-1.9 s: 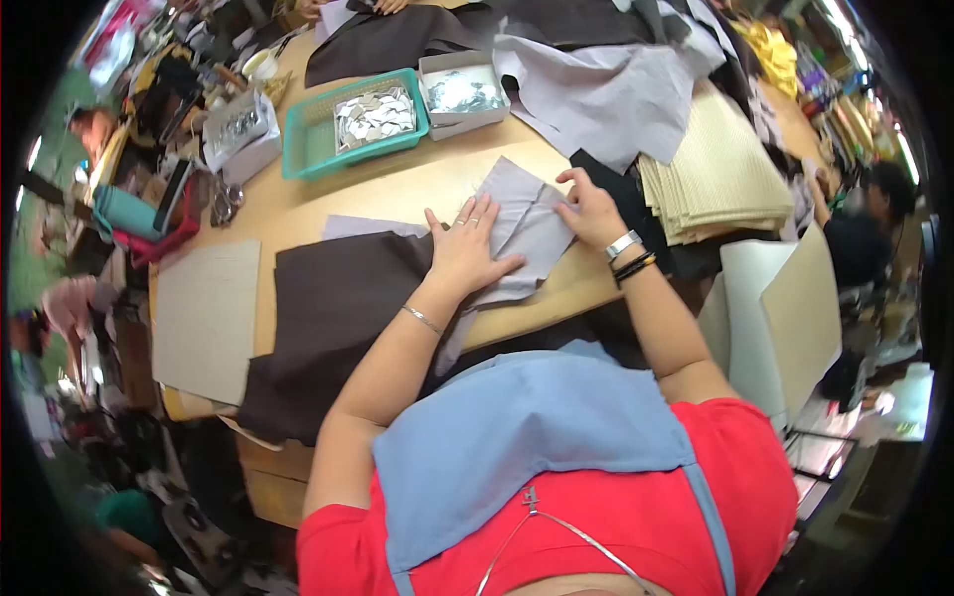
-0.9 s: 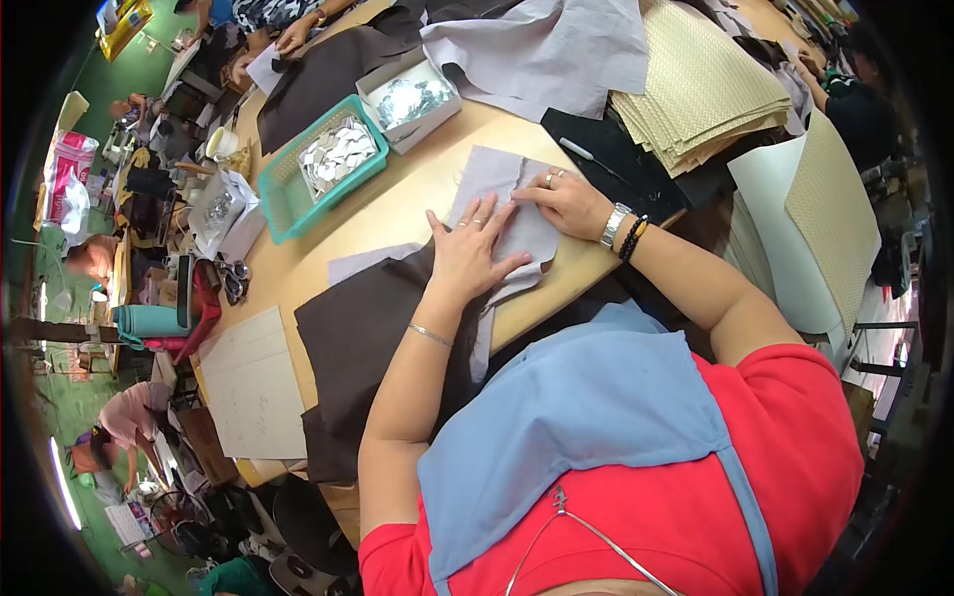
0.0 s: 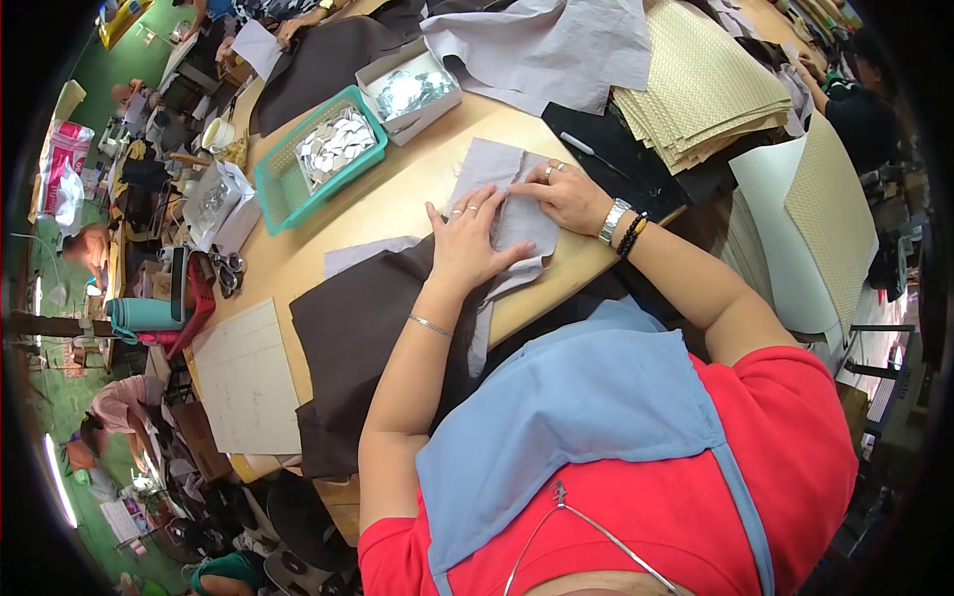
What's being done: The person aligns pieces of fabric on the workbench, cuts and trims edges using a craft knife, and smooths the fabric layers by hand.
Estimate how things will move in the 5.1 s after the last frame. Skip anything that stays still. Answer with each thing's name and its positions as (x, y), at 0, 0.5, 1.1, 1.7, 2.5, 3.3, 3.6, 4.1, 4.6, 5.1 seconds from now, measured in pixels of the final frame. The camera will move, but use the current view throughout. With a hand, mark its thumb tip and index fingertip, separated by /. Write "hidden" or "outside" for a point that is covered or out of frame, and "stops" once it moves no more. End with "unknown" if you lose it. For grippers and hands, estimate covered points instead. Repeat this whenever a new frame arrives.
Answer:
dark brown and lavender sewn fabric piece: (408, 295) (410, 295) (416, 284) (418, 285) (416, 290) (415, 305) (412, 308) (409, 314) (407, 319) (407, 324)
left hand: (532, 250)/(499, 194) (532, 252)/(503, 192) (539, 243)/(505, 188) (551, 225)/(514, 169) (540, 237)/(509, 185) (517, 272)/(495, 240) (511, 280)/(491, 255) (509, 288)/(489, 265) (504, 300)/(483, 274) (505, 304)/(481, 274)
right hand: (541, 199)/(514, 189) (542, 199)/(514, 191) (539, 189)/(520, 168) (537, 189)/(526, 154) (537, 188)/(520, 169) (545, 199)/(511, 191) (541, 210)/(507, 201) (534, 237)/(500, 224) (530, 254)/(494, 245) (521, 267)/(490, 259)

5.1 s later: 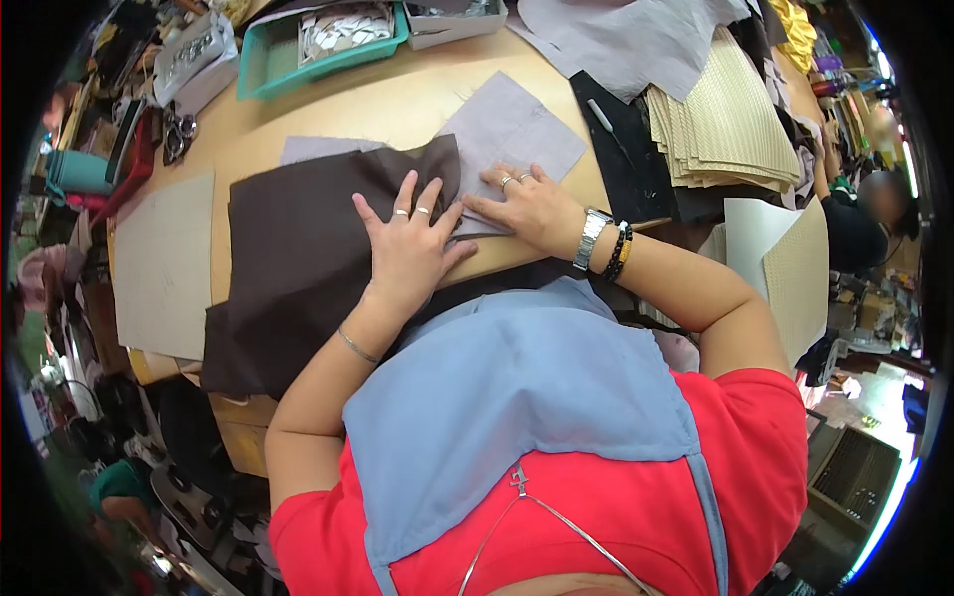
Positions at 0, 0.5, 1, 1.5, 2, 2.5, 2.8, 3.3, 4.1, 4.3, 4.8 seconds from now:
dark brown and lavender sewn fabric piece: (358, 238) (354, 236) (343, 228) (308, 225) (326, 206) (323, 218) (363, 223) (359, 205) (357, 212) (359, 213) (351, 214)
left hand: (472, 247)/(457, 207) (471, 249)/(459, 208) (465, 243)/(439, 192) (325, 127)/(338, 106) (124, 205)/(116, 208) (432, 222)/(424, 185) (462, 243)/(442, 211) (467, 148)/(466, 139) (472, 157)/(471, 151) (469, 157)/(475, 152) (421, 126)/(429, 124)
right hand: (499, 215)/(470, 195) (558, 147)/(539, 116) (497, 198)/(491, 171) (514, 229)/(549, 119) (502, 126)/(491, 108) (498, 194)/(505, 186) (535, 136)/(539, 123) (521, 130)/(503, 129) (492, 155)/(481, 119) (492, 151)/(479, 111) (485, 154)/(474, 108)

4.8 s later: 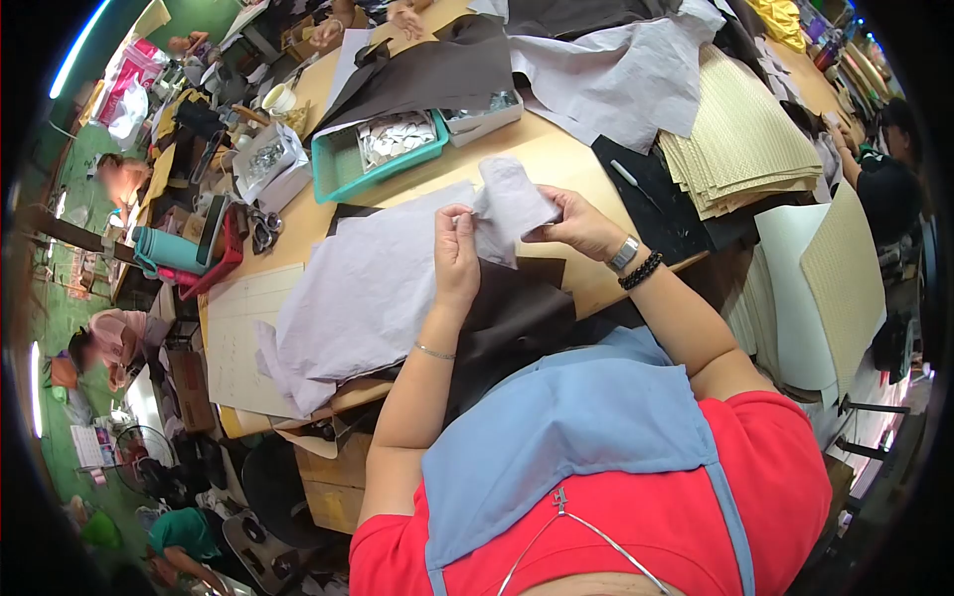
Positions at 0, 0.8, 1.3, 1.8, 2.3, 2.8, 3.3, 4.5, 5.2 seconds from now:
dark brown and lavender sewn fabric piece: (425, 291) (418, 284) (418, 257) (266, 361) (461, 292) (471, 300) (466, 311) (483, 285) (469, 292)
grey-handled craft knife: (629, 177) (629, 177) (629, 177) (629, 177) (629, 177) (629, 177) (629, 177) (629, 177) (578, 188)
left hand: (470, 215)/(476, 212) (451, 225)/(455, 222) (377, 237)/(372, 218) (163, 346)/(161, 344) (494, 198)/(484, 177) (540, 274)/(513, 203) (520, 225)/(511, 197) (568, 234)/(536, 179) (565, 234)/(536, 179)
right hand: (524, 230)/(510, 192) (500, 222)/(489, 191) (453, 203)/(432, 179) (283, 373)/(271, 373) (559, 211)/(570, 189) (561, 225)/(562, 187) (503, 312)/(484, 302) (645, 189)/(652, 187) (558, 200)/(561, 192)

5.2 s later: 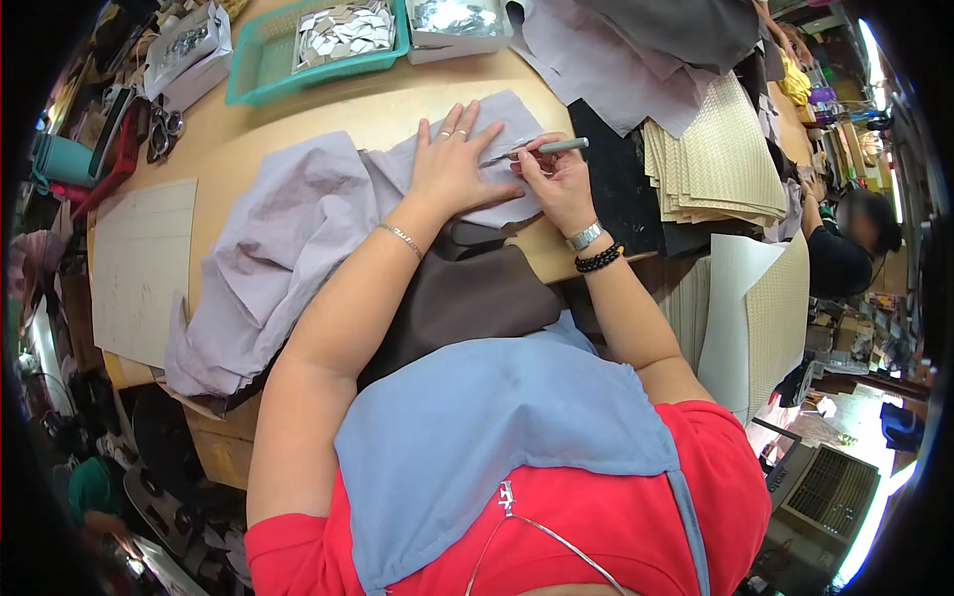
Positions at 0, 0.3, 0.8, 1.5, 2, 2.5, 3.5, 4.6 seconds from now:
right hand: (521, 156)/(527, 148) (518, 158)/(523, 151) (521, 155)/(528, 147) (520, 157)/(526, 149) (518, 158)/(524, 150) (523, 154)/(530, 146) (524, 155)/(532, 148) (538, 144)/(545, 138)

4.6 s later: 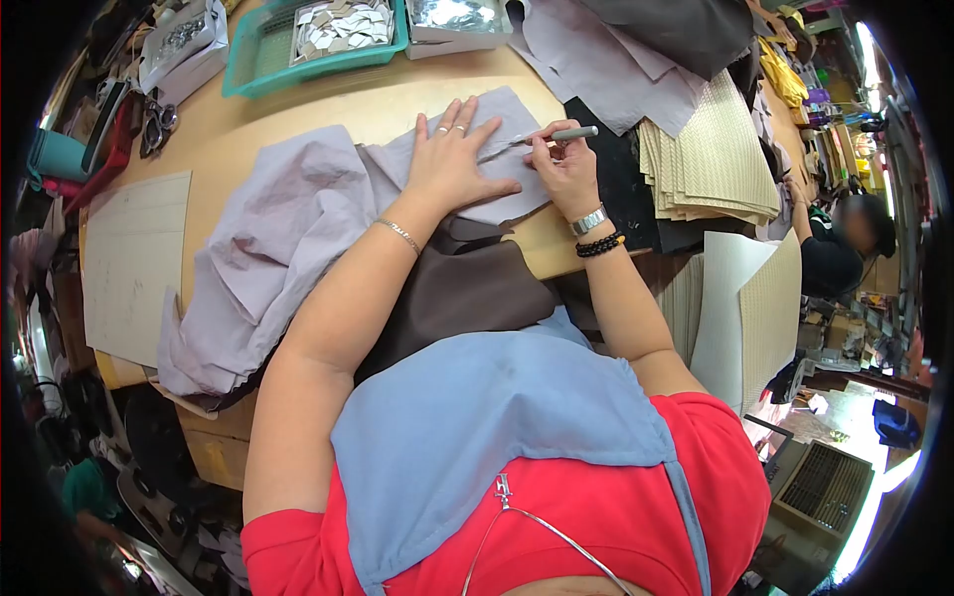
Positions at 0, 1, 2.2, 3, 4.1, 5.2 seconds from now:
dark brown and lavender sewn fabric piece: hidden (376, 231) hidden hidden (380, 250) hidden
grey-handled craft knife: (560, 136) (568, 136) (567, 134) (598, 123) (575, 139) (522, 145)
right hand: (535, 141)/(542, 134) (539, 140)/(548, 134) (539, 136)/(551, 131) (571, 122)/(580, 121) (550, 137)/(553, 133) (493, 154)/(497, 147)

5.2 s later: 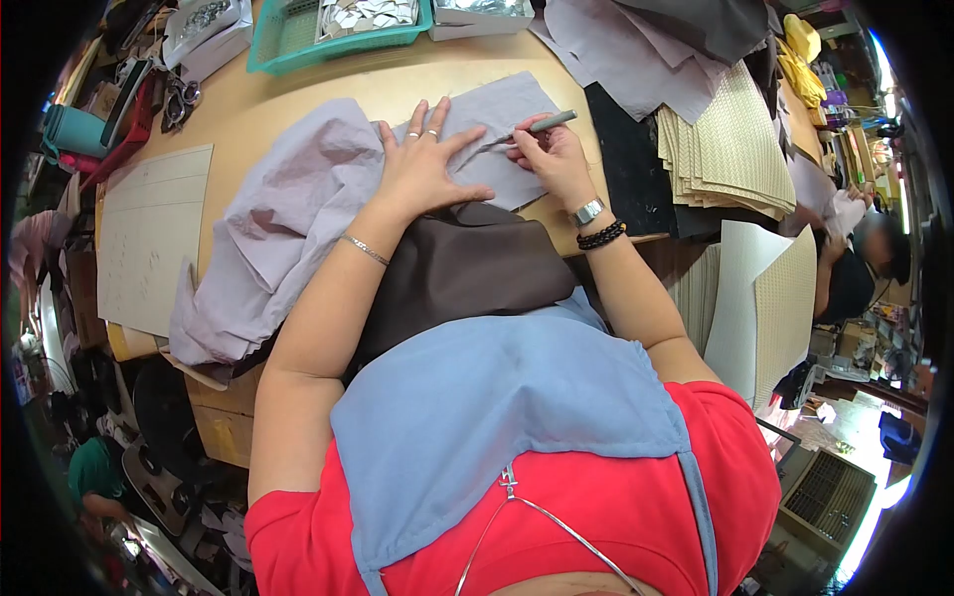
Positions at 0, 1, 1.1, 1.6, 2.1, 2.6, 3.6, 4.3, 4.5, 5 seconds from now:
grey-handled craft knife: (543, 125) (506, 141) (505, 144) (500, 142) (504, 148) (500, 146) (497, 146) (622, 141) (618, 154) (626, 154)
right hand: (514, 133)/(518, 127) (479, 153)/(480, 149) (479, 155)/(480, 151) (478, 152)/(480, 150) (478, 159)/(481, 153) (472, 157)/(473, 152) (469, 158)/(471, 153) (602, 128)/(603, 120) (622, 144)/(619, 130) (490, 205)/(477, 191)

